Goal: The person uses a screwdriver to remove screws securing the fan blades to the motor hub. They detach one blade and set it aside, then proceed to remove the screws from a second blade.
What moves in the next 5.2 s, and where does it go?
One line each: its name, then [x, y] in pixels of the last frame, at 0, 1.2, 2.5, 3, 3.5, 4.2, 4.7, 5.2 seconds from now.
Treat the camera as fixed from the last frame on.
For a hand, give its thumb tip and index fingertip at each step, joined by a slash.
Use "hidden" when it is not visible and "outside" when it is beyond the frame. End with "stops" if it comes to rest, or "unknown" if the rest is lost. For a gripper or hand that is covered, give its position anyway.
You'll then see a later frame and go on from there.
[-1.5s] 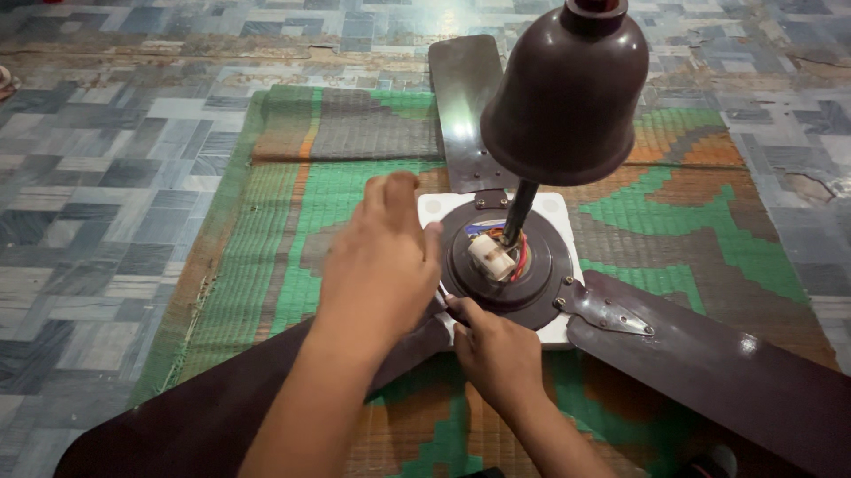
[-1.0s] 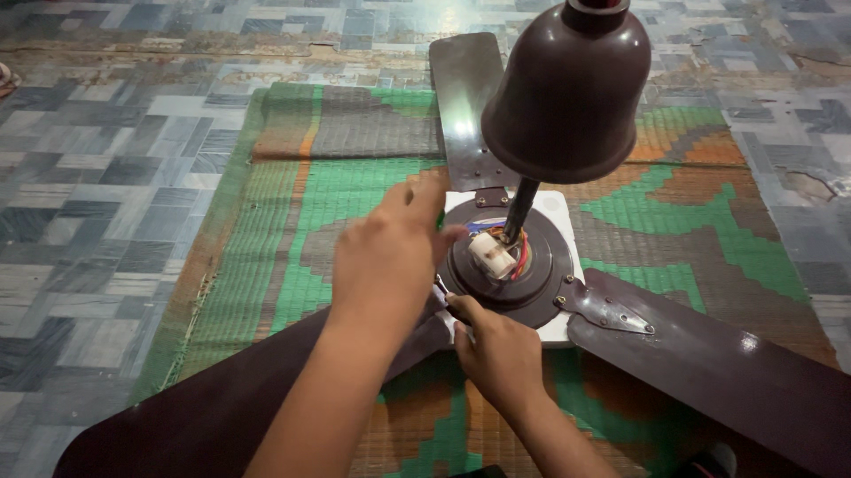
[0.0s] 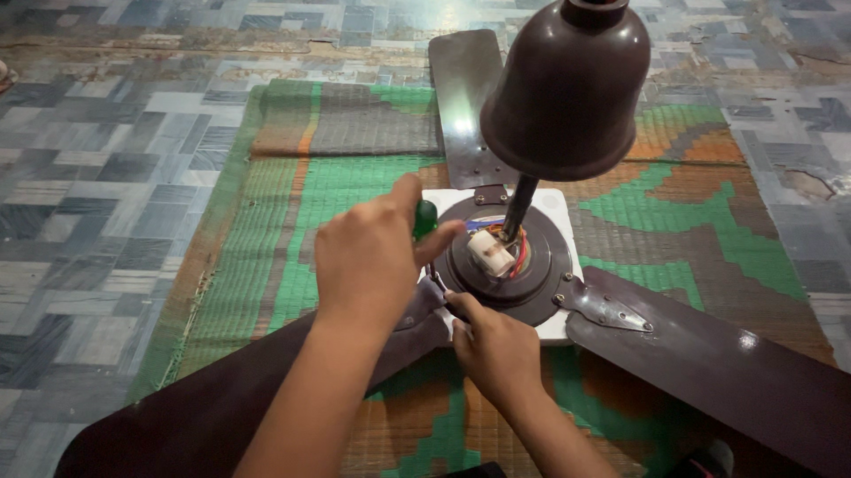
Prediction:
left hand: [460, 230]/[405, 222] [467, 223]/[429, 194] [454, 231]/[448, 186] [441, 221]/[428, 166] [460, 212]/[415, 177] [443, 236]/[431, 160] [461, 220]/[422, 196] [464, 219]/[417, 199]

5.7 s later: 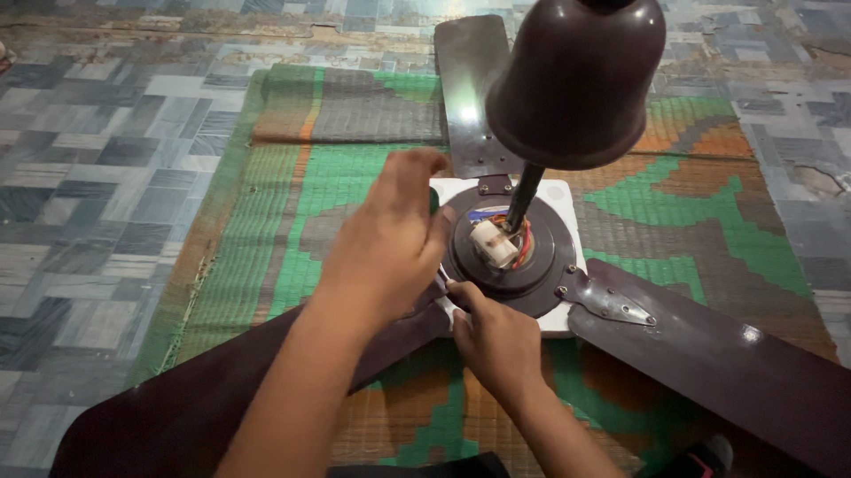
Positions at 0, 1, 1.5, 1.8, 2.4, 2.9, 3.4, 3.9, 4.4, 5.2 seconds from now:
green-handled screwdriver: [433, 207] [425, 231] [422, 240] [426, 248] [418, 220] [427, 221] [429, 219] [434, 220] [440, 217] [432, 217]
left hand: [452, 209]/[439, 163] [436, 202]/[412, 169] [445, 208]/[408, 160] [430, 217]/[418, 179] [446, 221]/[400, 199] [456, 219]/[424, 197] [465, 220]/[439, 179] [468, 224]/[437, 175] [456, 223]/[444, 188] [467, 221]/[434, 153]

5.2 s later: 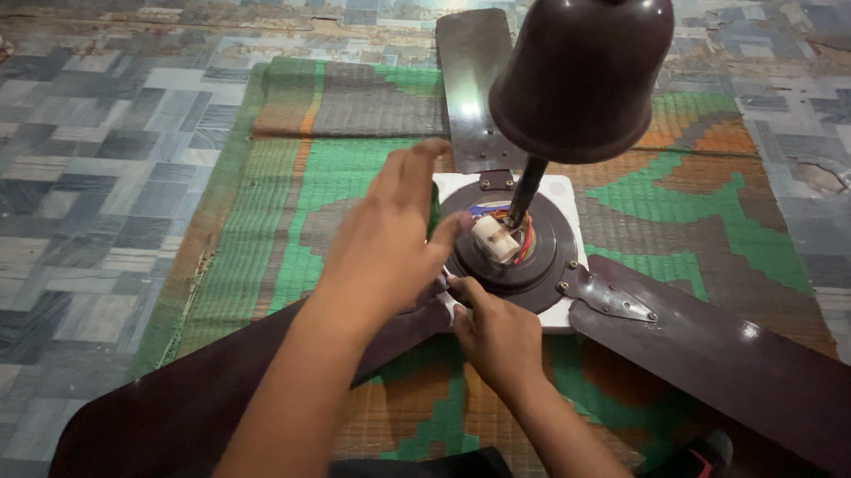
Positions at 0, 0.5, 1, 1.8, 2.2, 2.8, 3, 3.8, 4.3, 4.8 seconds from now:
green-handled screwdriver: [435, 212] [434, 217] [428, 226] [377, 178] [373, 232] [368, 286] [368, 285] [364, 286] [414, 256] [422, 254]
left hand: [469, 217]/[437, 148] [471, 223]/[435, 147] [457, 209]/[431, 173] [392, 176]/[375, 139] [442, 251]/[433, 233] [432, 259]/[432, 256] [432, 254]/[432, 254] [433, 251]/[428, 248] [440, 255]/[439, 245] [450, 259]/[449, 246]

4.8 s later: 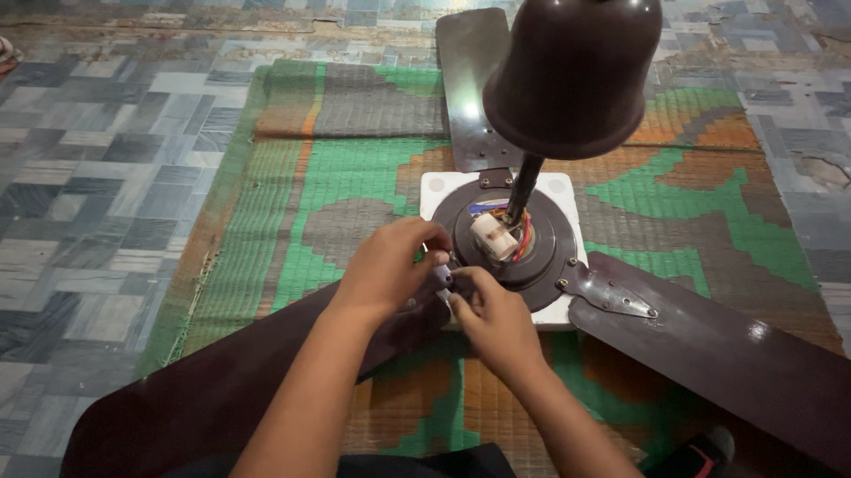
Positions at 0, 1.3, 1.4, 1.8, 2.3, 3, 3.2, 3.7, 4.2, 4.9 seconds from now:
green-handled screwdriver: [418, 254] [429, 266] [426, 265] [415, 254] [391, 224] [451, 290] [456, 303] [449, 316] [443, 311] [399, 258]
dark brown fan blade: [246, 381] [246, 381] [246, 381] [246, 381] [246, 381] [246, 381] [244, 384] [237, 387] [233, 377] [299, 300]
small metal screw: [447, 256] [468, 271] [468, 281] [474, 292] hidden hidden hidden hidden hidden hidden
left hand: [446, 258]/[444, 246] [453, 264]/[461, 256] [449, 268]/[459, 258] [445, 257]/[461, 237] [422, 219]/[415, 219] [424, 226]/[428, 231] [416, 245]/[399, 232] [381, 270]/[365, 283] [367, 246]/[358, 266] [289, 174]/[287, 195]
right hand: [455, 303]/[459, 280] [496, 257]/[465, 265] [501, 255]/[456, 261] [508, 252]/[459, 264] [498, 266]/[475, 263] [438, 314]/[441, 318] [446, 330]/[467, 343] [428, 336]/[456, 356] [418, 327]/[431, 340] [365, 265]/[367, 260]

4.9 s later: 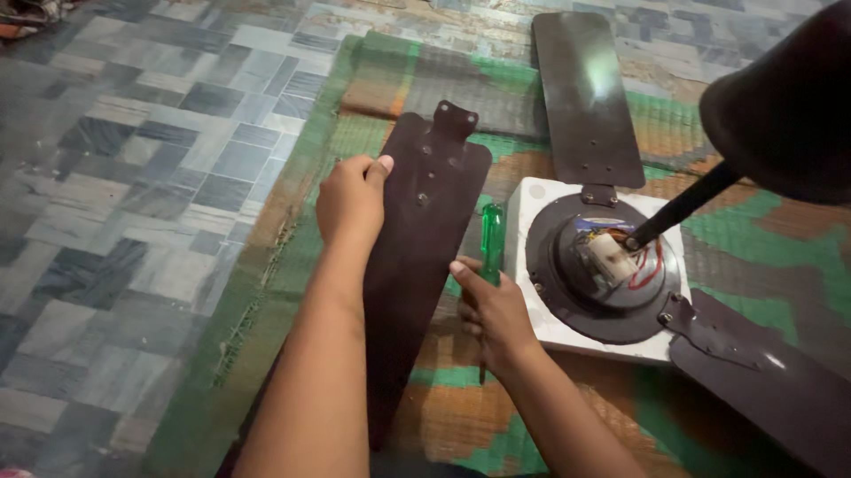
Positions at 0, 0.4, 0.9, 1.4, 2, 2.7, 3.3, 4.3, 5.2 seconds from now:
green-handled screwdriver: [491, 266] [457, 247] [452, 247] [451, 247] [494, 262] [598, 309] [671, 340] [647, 351] [694, 326]
dark brown fan blade: [388, 295] [370, 293] [373, 290] [380, 289] [348, 297] [373, 310] stops
ceiling fan motor with downrod: [608, 266] [608, 266] [608, 266] [608, 266] [608, 266] [608, 266] [650, 271] [690, 270] [844, 291]
white foam block: [598, 272] [598, 272] [598, 272] [598, 272] [598, 272] [598, 272] [641, 279] [677, 275] [788, 292]
left hand: [388, 159]/[378, 180] [365, 199]/[352, 185] [362, 212]/[347, 191] [374, 212]/[356, 192] [417, 220]/[397, 193] [524, 293]/[503, 269] [583, 370]/[546, 268] [536, 321]/[545, 237] [720, 316]/[705, 270]
right hand: [457, 268]/[453, 262] [426, 253]/[433, 252] [427, 254]/[431, 247] [425, 253]/[429, 251] [469, 263]/[480, 284] [583, 338]/[574, 334] [674, 373]/[667, 314] [656, 374]/[641, 317] [669, 361]/[665, 351]

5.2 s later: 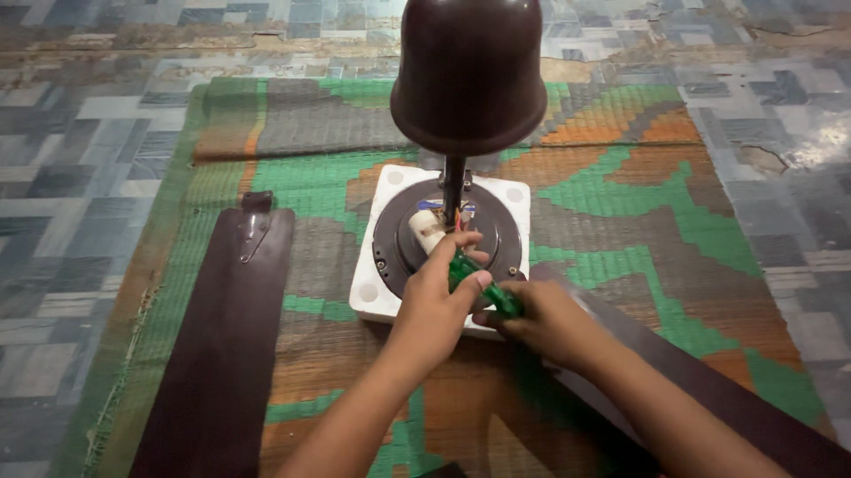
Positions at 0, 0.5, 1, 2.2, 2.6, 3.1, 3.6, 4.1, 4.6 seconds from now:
green-handled screwdriver: [489, 288] [463, 255] [463, 251] [525, 226] [504, 213] [494, 219] [513, 224] [525, 237] [513, 231]
left hand: [485, 275]/[476, 238] [475, 238]/[465, 203] [471, 239]/[467, 199] [538, 241]/[519, 201] [523, 243]/[541, 176] [519, 236]/[517, 196] [528, 238]/[503, 185] [550, 251]/[534, 210] [523, 241]/[509, 192]
right hand: [486, 324]/[490, 316] [526, 304]/[511, 291] [521, 308]/[519, 282] [517, 302]/[523, 274] [516, 302]/[522, 278] [514, 305]/[516, 283] [512, 297]/[511, 272] [514, 301]/[519, 290] [511, 294]/[511, 271]

